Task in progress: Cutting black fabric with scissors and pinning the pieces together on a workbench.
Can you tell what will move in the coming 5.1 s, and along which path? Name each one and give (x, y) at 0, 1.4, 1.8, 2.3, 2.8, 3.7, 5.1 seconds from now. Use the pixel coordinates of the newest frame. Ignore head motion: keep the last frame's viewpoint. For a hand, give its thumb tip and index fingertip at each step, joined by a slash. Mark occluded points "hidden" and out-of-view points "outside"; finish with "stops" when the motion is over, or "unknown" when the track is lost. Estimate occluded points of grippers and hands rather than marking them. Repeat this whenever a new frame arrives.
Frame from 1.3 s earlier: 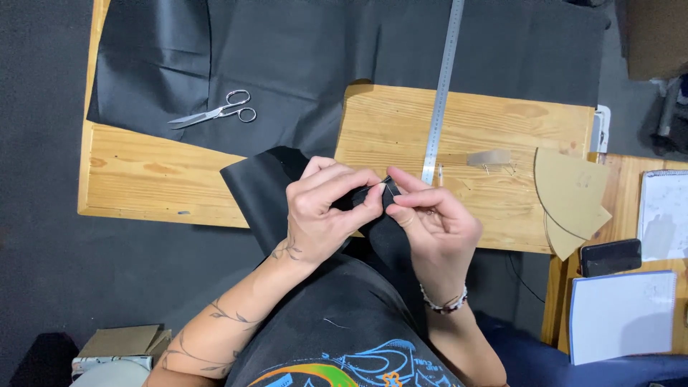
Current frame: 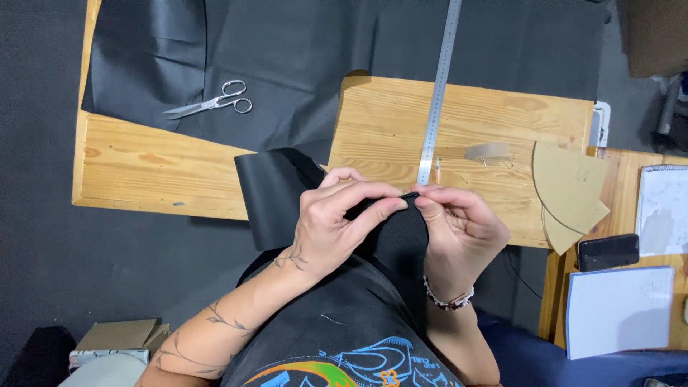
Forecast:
folded black fabric piece: (323, 210) (332, 213) (338, 208) (375, 213) (365, 203) (379, 216) (357, 202)
sewing pin: (409, 195) (407, 197) (390, 205) (417, 213) (442, 219) hidden (417, 249)
sewing pin: hidden hidden hidden hidden hidden (432, 194) (417, 172)
left hand: (397, 199)/(401, 194) (390, 200)/(401, 210) (389, 188)/(400, 198) (388, 184)/(386, 184) (346, 156)/(351, 158) (379, 182)/(379, 178) (391, 192)/(395, 181)
right hand: (416, 192)/(427, 194) (418, 186)/(416, 188) (417, 189)/(408, 179) (416, 229)/(433, 186) (507, 182)/(506, 179) (449, 192)/(438, 192) (423, 167)/(447, 166)

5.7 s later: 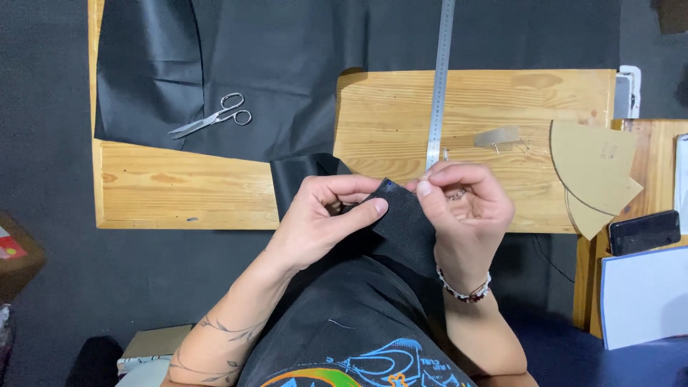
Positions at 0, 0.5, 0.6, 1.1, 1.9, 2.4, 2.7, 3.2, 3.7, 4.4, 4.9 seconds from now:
folded black fabric piece: (365, 215) (367, 223) (365, 224) (366, 231) (371, 231) (373, 221) (380, 225) (283, 160) (292, 148) (268, 169) (265, 185)
sewing pin: hidden hidden hidden hidden hidden hidden hidden hidden (400, 185) (381, 189) hidden
sewing pin: (419, 185) (405, 203) (403, 207) (397, 226) (379, 230) (400, 194) (450, 167) hidden hidden hidden hidden
left hand: (384, 206)/(400, 193) (388, 213)/(401, 202) (385, 217)/(398, 203) (386, 230)/(400, 215) (382, 210)/(388, 202) (382, 235)/(386, 193) (326, 242)/(299, 223) (244, 132)/(242, 89) (197, 171)/(172, 168) (365, 191)/(373, 178) (378, 180)/(378, 157)
right hand: (421, 183)/(435, 182) (412, 187)/(424, 184) (409, 194)/(420, 191) (400, 223)/(407, 219) (407, 217)/(407, 197) (423, 196)/(435, 160) (471, 166)/(485, 144) (408, 137)/(415, 127) (417, 179)/(422, 168) (377, 202)/(389, 189) (382, 191)/(389, 184)

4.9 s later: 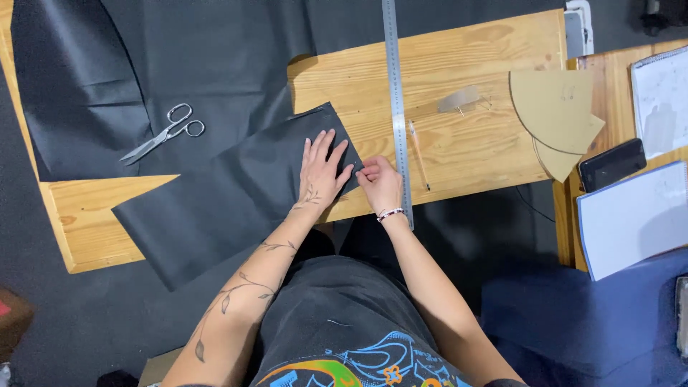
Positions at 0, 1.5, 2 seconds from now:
left hand: (351, 165)/(346, 141) (342, 169)/(344, 141) (338, 170)/(348, 149)
right hand: (357, 175)/(363, 166) (356, 160)/(358, 160) (351, 150)/(358, 155)

